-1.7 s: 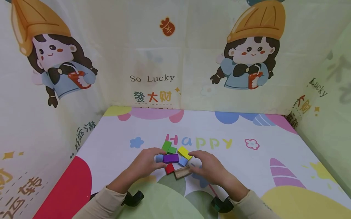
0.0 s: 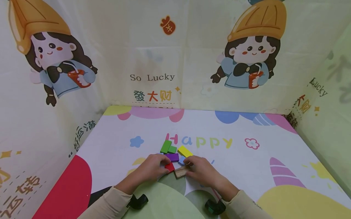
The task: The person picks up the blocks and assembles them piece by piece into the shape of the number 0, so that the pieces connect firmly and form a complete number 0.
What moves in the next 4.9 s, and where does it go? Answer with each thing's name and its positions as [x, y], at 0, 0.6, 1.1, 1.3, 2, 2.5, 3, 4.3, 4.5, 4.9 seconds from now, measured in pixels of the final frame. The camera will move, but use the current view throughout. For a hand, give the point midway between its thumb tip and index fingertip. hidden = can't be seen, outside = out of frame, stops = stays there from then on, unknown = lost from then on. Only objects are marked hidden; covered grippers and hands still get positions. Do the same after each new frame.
small red block: [170, 167] [170, 167] [168, 167] [167, 167] [164, 169] [162, 171] [161, 172] [158, 174] stops
plain wooden block: [182, 172] [181, 172] [178, 173] [177, 173] [176, 176] [173, 181] [170, 184] [166, 184] stops
left hand: [170, 170] [170, 171] [168, 171] [167, 171] [164, 172] [161, 174] [160, 175] [157, 177] stops
right hand: [185, 170] [184, 170] [181, 170] [180, 170] [179, 175] [175, 181] [172, 185] [167, 186] stops

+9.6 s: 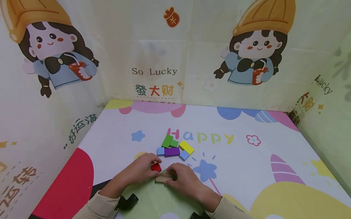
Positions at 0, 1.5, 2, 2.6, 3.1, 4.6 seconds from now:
right hand: [165, 180] [185, 158] [185, 158] [185, 158] [184, 158] [182, 159]

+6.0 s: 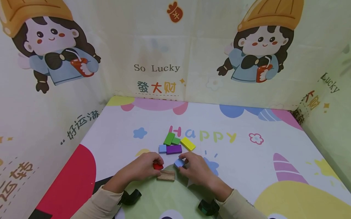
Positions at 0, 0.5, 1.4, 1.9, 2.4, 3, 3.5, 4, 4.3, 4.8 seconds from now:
right hand: [178, 165] [177, 167] [176, 169] [176, 169] [176, 170] [175, 170] [175, 170] [176, 167] [180, 159] [185, 150]

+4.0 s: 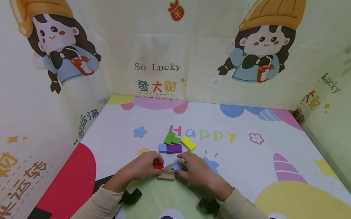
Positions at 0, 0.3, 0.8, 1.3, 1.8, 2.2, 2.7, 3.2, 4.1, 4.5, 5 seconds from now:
yellow rectangular block: [188, 144] [188, 144] [188, 144] [188, 143] [187, 144] [187, 144] [187, 144] [184, 145] [180, 144] stops
purple rectangular block: [174, 148] [174, 148] [174, 148] [174, 148] [174, 148] [174, 148] [174, 148] [173, 149] [168, 148] stops
small light blue block: [163, 148] [163, 148] [163, 148] [163, 148] [163, 148] [163, 148] [163, 148] [161, 148] [157, 147] [154, 147] [154, 147]
right hand: [176, 166] [180, 159] [185, 150] [190, 146] [189, 146] [189, 144] [189, 145] [186, 146] [181, 145] stops

